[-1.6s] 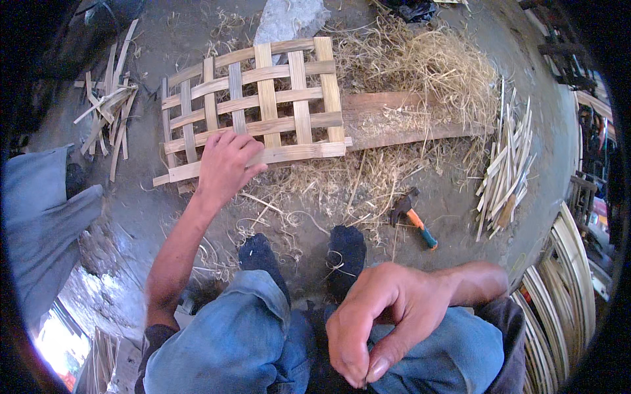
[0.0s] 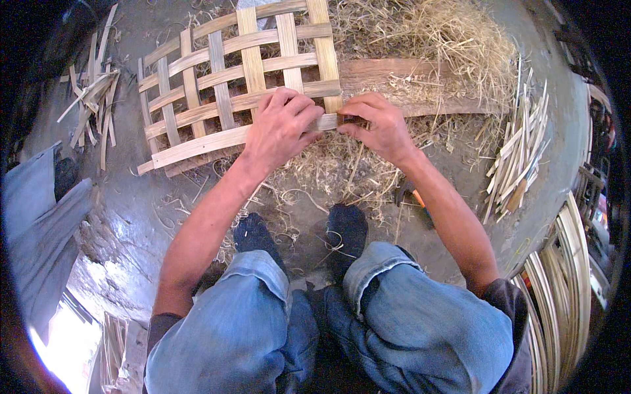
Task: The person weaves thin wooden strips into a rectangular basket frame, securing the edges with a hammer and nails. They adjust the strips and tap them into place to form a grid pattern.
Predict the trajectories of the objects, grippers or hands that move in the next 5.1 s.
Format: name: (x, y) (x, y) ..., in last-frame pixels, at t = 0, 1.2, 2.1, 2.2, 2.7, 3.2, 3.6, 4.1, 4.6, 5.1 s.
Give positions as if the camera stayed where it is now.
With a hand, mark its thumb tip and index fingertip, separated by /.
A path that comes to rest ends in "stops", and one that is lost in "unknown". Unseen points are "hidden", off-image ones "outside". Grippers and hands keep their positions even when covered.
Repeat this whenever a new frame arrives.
claw hammer with orange and green handle: (416, 196) (416, 196) (416, 196) (419, 192) (420, 117) stops
left hand: (314, 134)/(319, 111) (317, 128)/(316, 109) stops
right hand: (343, 131)/(343, 112) (338, 95)/(342, 93) (421, 173)/(430, 166) (421, 193)/(428, 185) (422, 133)/(430, 121) (344, 123)/(343, 104) (342, 125)/(342, 107) (344, 123)/(344, 106) (393, 372)/(401, 378) (382, 254)/(386, 245)

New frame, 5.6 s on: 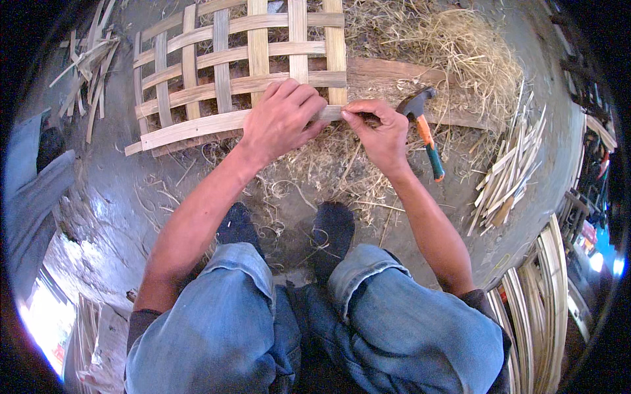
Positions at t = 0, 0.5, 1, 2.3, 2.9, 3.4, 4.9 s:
claw hammer with orange and green handle: (422, 125) (422, 125) (422, 125) (422, 125) (424, 119) (379, 139) (410, 97)
left hand: (322, 121)/(317, 106) (320, 122)/(321, 103) (319, 122)/(320, 104) (332, 116)/(341, 96) (333, 114)/(339, 97) (331, 115)/(336, 97) (317, 122)/(321, 96)
right hand: (344, 115)/(348, 108) (345, 116)/(347, 109) (344, 116)/(347, 110) (348, 122)/(348, 113) (422, 133)/(432, 119) (371, 151)/(373, 139) (361, 115)/(363, 95)

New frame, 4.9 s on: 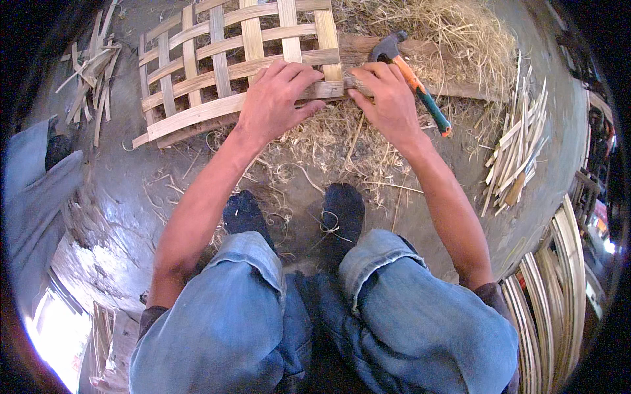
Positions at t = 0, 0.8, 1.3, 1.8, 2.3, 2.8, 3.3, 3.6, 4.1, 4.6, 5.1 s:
claw hammer with orange and green handle: (405, 71) (405, 71) (405, 71) (403, 70) (380, 127) (370, 126) (370, 129) (369, 137) (372, 115) (373, 127) (371, 122)
right hand: (359, 92)/(358, 72) (350, 98)/(350, 80) (350, 101)/(349, 81) (406, 86)/(415, 69) (375, 133)/(373, 122) (361, 142)/(361, 129) (364, 138)/(364, 132) (370, 149)/(375, 135) (382, 128)/(383, 112) (377, 136)/(382, 123) (376, 126)/(380, 111)

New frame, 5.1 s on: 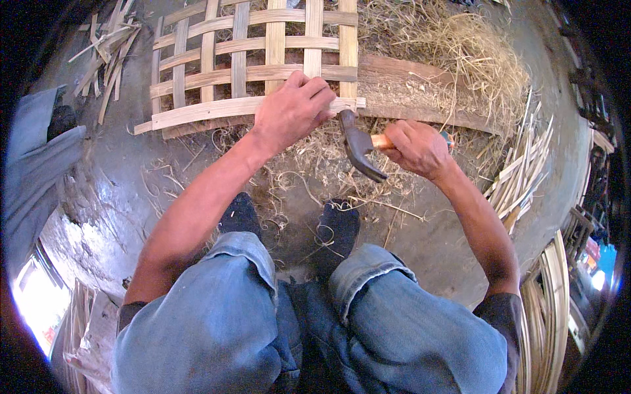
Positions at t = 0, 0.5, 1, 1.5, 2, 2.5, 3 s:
claw hammer with orange and green handle: (379, 142) (381, 142) (374, 139) (376, 146) (377, 156) (391, 138) (382, 122)
right hand: (383, 146)/(389, 132) (371, 152)/(374, 139) (369, 153)/(367, 155) (364, 163)/(367, 149) (368, 157)/(371, 149) (375, 142)/(379, 137) (379, 136)/(385, 132)

